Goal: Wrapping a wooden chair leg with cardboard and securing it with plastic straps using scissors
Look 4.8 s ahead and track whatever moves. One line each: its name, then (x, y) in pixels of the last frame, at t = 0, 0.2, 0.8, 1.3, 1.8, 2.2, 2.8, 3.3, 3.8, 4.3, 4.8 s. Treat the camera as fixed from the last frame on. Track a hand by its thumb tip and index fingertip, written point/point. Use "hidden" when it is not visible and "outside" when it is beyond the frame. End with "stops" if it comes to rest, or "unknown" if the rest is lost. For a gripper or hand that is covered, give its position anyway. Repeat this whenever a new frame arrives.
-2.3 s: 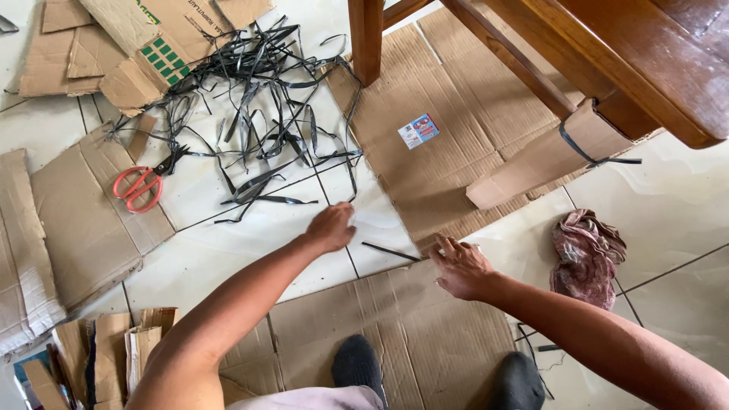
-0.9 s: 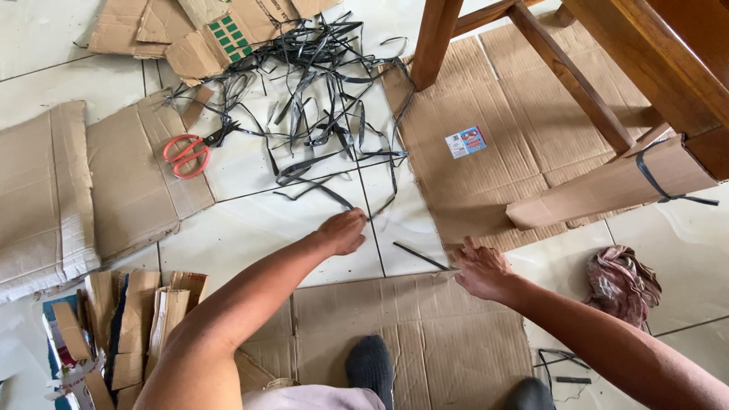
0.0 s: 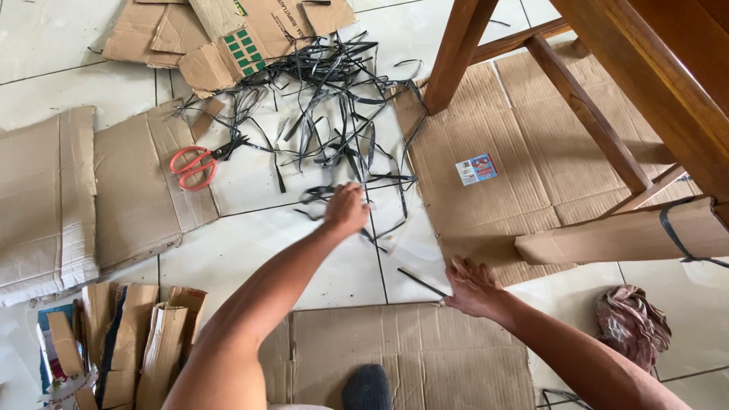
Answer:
long black plastic strap: (330, 199) (421, 235) (473, 216) (458, 241) (450, 266) (498, 298) (486, 313) (516, 330) (533, 328) (546, 326) (565, 338)
left hand: (365, 206)/(361, 198) (425, 240)/(423, 242) (429, 267)/(439, 269) (384, 213)/(380, 215) (426, 286)/(447, 271) (387, 229)/(381, 230) (454, 271)/(445, 273) (452, 245)/(442, 248) (483, 251)/(479, 253) (556, 191)/(591, 160) (535, 202)/(529, 213)
right hand: (447, 299)/(454, 279) (446, 257)/(451, 262) (478, 215)/(471, 221) (484, 245)/(492, 249) (466, 291)/(452, 277) (534, 297)/(532, 294) (457, 283)/(463, 259) (508, 285)/(514, 267) (570, 291)/(571, 289) (613, 212)/(618, 188) (626, 233)/(636, 224)

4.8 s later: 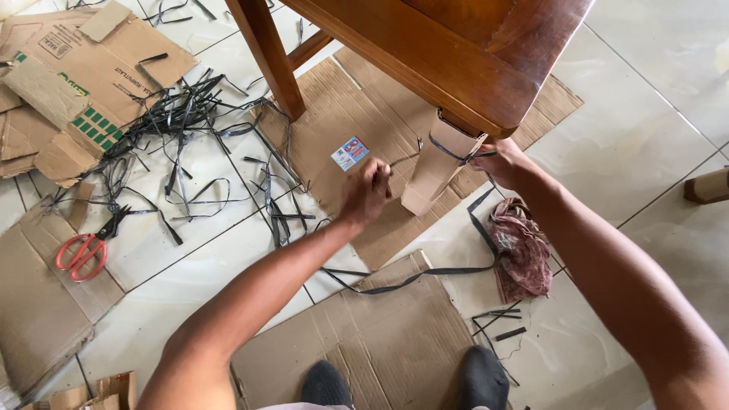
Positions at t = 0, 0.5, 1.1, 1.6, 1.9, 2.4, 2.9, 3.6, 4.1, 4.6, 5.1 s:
long black plastic strap: (461, 269) (451, 274) (448, 279) (436, 285) (440, 280) (440, 273) (441, 267) (436, 251) (423, 250) (412, 251) (412, 250)
left hand: (390, 167)/(393, 177) (428, 191)/(428, 197) (433, 195)/(434, 199) (440, 196)/(434, 203) (443, 200)/(436, 208) (437, 202)/(434, 213) (437, 207)/(434, 209) (418, 199)/(420, 205) (412, 195)/(415, 198) (405, 189)/(410, 191) (413, 200)/(417, 203)
right hand: (473, 163)/(475, 153) (458, 190)/(456, 182) (447, 211)/(441, 201) (432, 233)/(433, 230) (444, 227)/(452, 223) (445, 201)/(443, 205) (437, 197)/(436, 200) (469, 177)/(462, 193) (470, 162)/(459, 181) (450, 164)/(456, 188) (448, 170)/(454, 185)

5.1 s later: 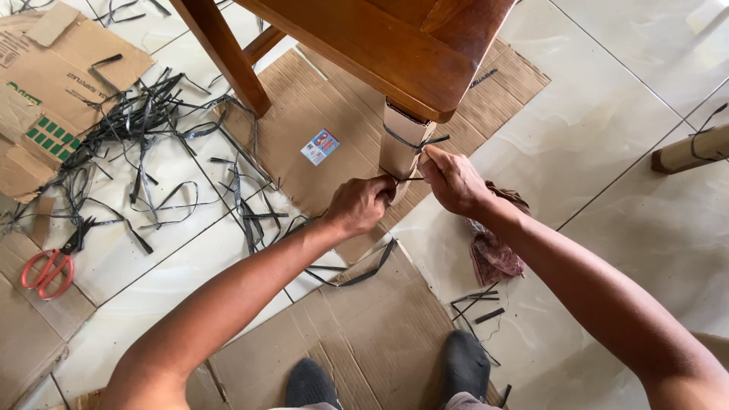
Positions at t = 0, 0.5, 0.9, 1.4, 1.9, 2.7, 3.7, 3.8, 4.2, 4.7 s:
left hand: (388, 193)/(393, 197) (388, 204)/(397, 206) (403, 215)/(411, 215) (401, 210)/(396, 218) (404, 201)/(411, 199) (396, 189)/(399, 179) (398, 185)/(398, 185) stops
right hand: (420, 161)/(428, 175) (422, 181)/(422, 180) (403, 196)/(409, 188) (409, 200)/(406, 190) (415, 193)/(412, 192) (408, 186)/(409, 185) stops

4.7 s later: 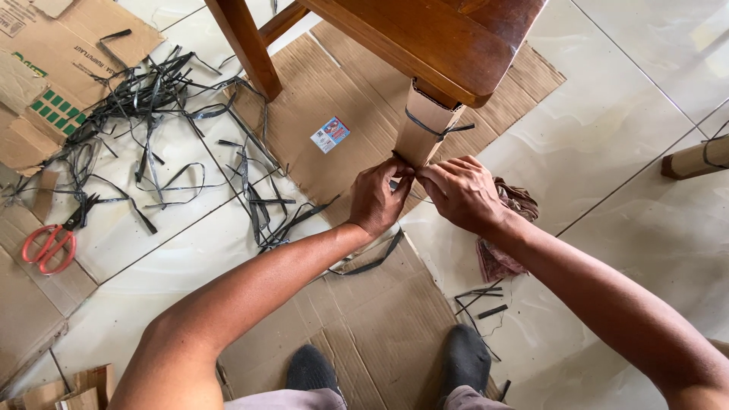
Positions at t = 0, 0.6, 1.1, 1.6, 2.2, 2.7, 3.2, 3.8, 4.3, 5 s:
crumpled pink rag: (507, 228) (507, 228) (507, 228) (507, 228) (507, 228) (507, 228) (505, 230) (470, 190) stops
long black plastic strap: (398, 238) (399, 237) (400, 235) (404, 231) (426, 245) (415, 250) (409, 243) (377, 258) (343, 268) (190, 228)
left hand: (412, 176)/(410, 177) (411, 183)/(413, 179) (411, 177)/(401, 175) (414, 177)/(405, 173) (419, 173)/(411, 176) (419, 189)/(424, 202) (398, 199)/(406, 209) (388, 235)/(387, 249) (341, 259)/(342, 262) (152, 261)/(149, 248)
right hand: (422, 177)/(423, 178) (420, 180)/(421, 179) (439, 183)/(441, 175) (439, 189)/(438, 181) (431, 211)/(429, 203) (421, 242)/(419, 227) (503, 233)/(484, 211) (410, 228)/(410, 223) (368, 256)/(373, 252) (288, 298)/(269, 273)

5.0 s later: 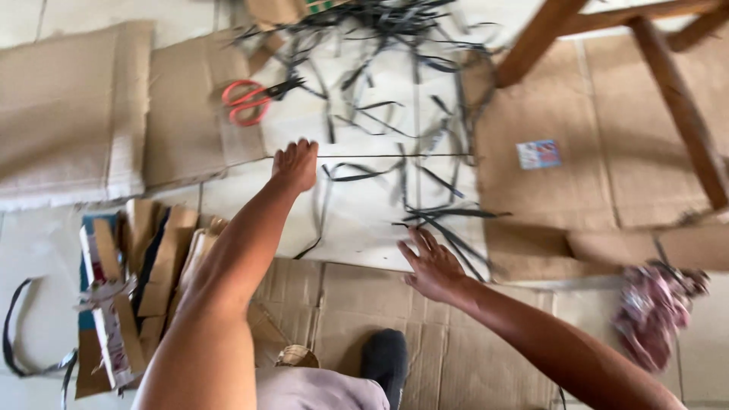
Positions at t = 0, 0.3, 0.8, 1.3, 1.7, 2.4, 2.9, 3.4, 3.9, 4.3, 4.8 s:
red-handled scissors: (256, 98) (256, 98) (262, 123) (319, 42) (538, 202) (664, 326) (667, 367) (661, 345) (650, 320) (652, 321) (635, 322)
long black plastic strap: (393, 182) (393, 182) (393, 182) (393, 182) (393, 182) (393, 182) (577, 307) (537, 283) stops
left hand: (309, 168)/(310, 155) (270, 153)/(264, 141) (279, 147)/(271, 132) (288, 66)/(292, 72) (504, 188)/(497, 203) (643, 368)/(614, 357) (644, 276)/(636, 284) (612, 260)/(611, 259) (613, 266)/(611, 270) (617, 269)/(617, 274) (605, 271)/(605, 273)
right hand: (408, 278)/(403, 244) (399, 279)/(392, 241) (397, 274)/(387, 235) (427, 253)/(427, 235) (542, 240)/(553, 214) (625, 341)/(626, 283) (674, 381)/(654, 337) (654, 354)/(639, 326) (638, 323)/(622, 305) (643, 320)/(628, 306) (626, 322)/(613, 308)

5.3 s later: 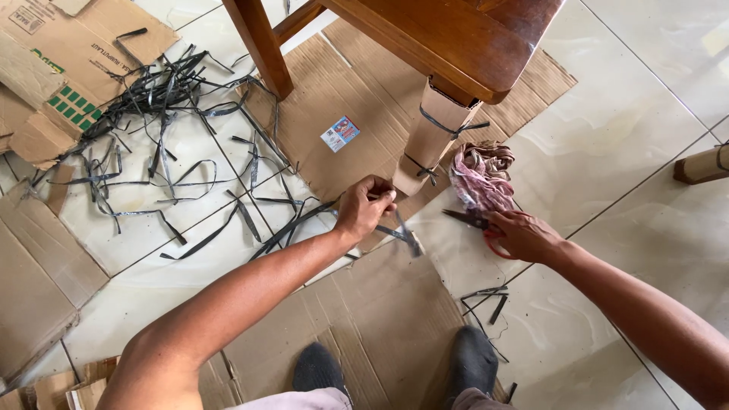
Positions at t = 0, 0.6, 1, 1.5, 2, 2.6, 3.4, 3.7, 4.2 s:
red-handled scissors: (490, 225) (504, 223) stops
long black plastic strap: (401, 233) (425, 247) (442, 240) (422, 275) (437, 270) (441, 252) (443, 252) (439, 248) (443, 261)
left hand: (393, 195)/(394, 191) (387, 175)/(385, 173) (340, 153)/(341, 153) (348, 211)/(350, 209) (309, 272)/(331, 239) (332, 198)/(333, 199) (400, 152)/(410, 145) (387, 155)/(380, 167) (387, 178)/(387, 186)
right hand: (491, 238)/(484, 218) (428, 217)/(423, 217) (454, 208)/(450, 220) (465, 286)/(470, 290) (475, 270)/(480, 275) (497, 162)/(488, 163) (435, 171)/(429, 168) (440, 166)/(440, 165) (446, 203)/(440, 198)

